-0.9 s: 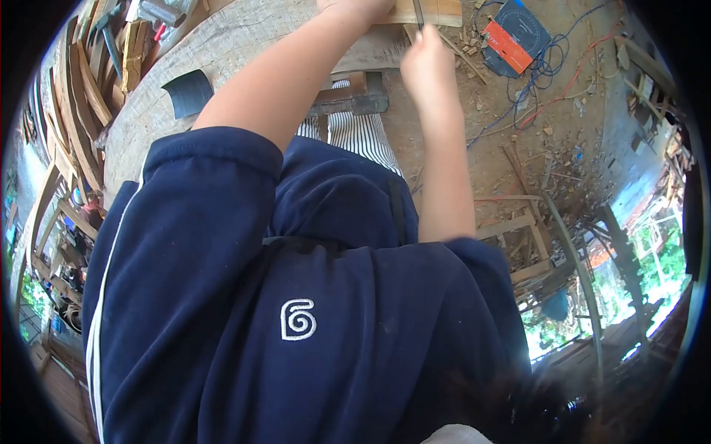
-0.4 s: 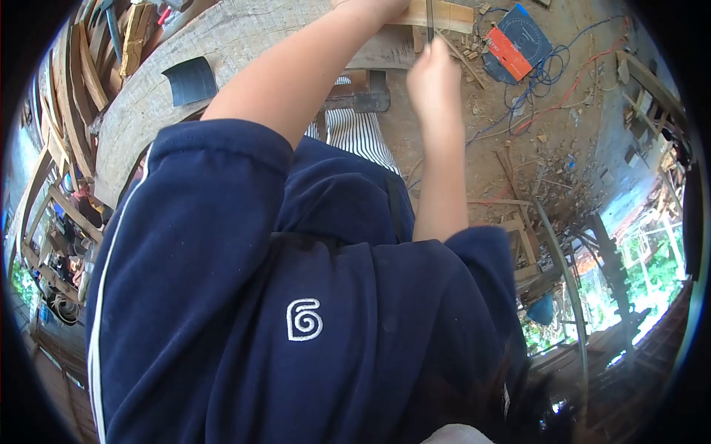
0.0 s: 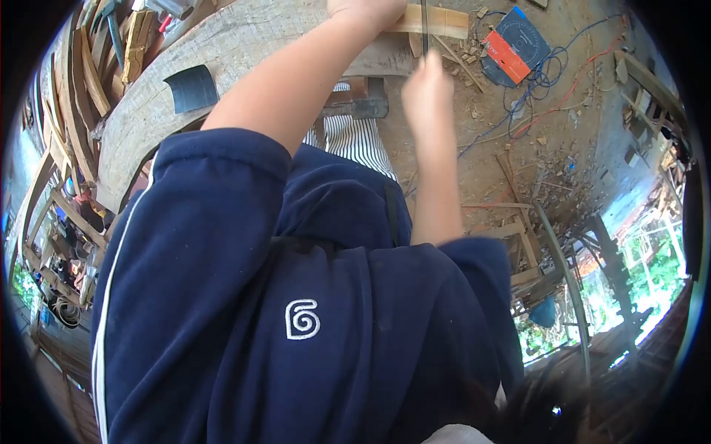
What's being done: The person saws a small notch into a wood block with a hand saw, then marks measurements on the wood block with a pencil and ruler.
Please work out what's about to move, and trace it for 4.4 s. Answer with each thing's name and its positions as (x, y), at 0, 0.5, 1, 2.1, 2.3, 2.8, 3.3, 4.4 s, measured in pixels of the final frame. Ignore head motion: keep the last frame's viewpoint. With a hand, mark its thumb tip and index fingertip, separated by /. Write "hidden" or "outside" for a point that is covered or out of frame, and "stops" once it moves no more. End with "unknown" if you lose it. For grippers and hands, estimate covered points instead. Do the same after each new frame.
thin dark hand saw: (424, 24) (434, 65) (427, 46) (442, 63) (485, 55) (432, 19) (427, 18) (427, 29)
right hand: (420, 66)/(422, 70) (430, 114)/(433, 112) (422, 80)/(426, 76) (430, 116)/(429, 114) (449, 97)/(451, 97) (427, 44)/(428, 57) (424, 41)/(427, 50) (422, 59)/(426, 62)

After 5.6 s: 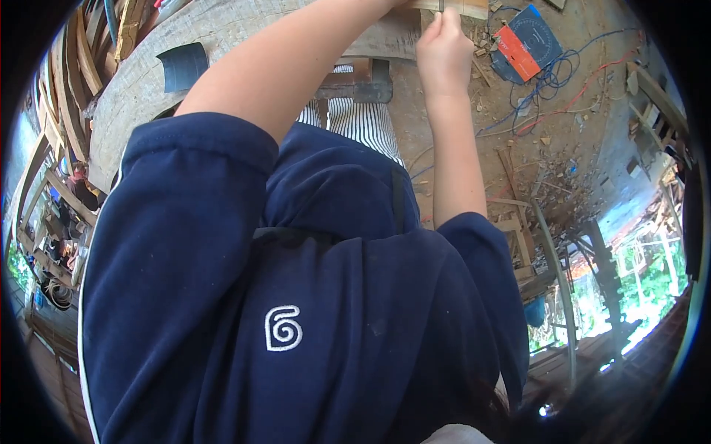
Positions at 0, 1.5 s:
right hand: (436, 19)/(439, 26) (432, 43)/(435, 44)

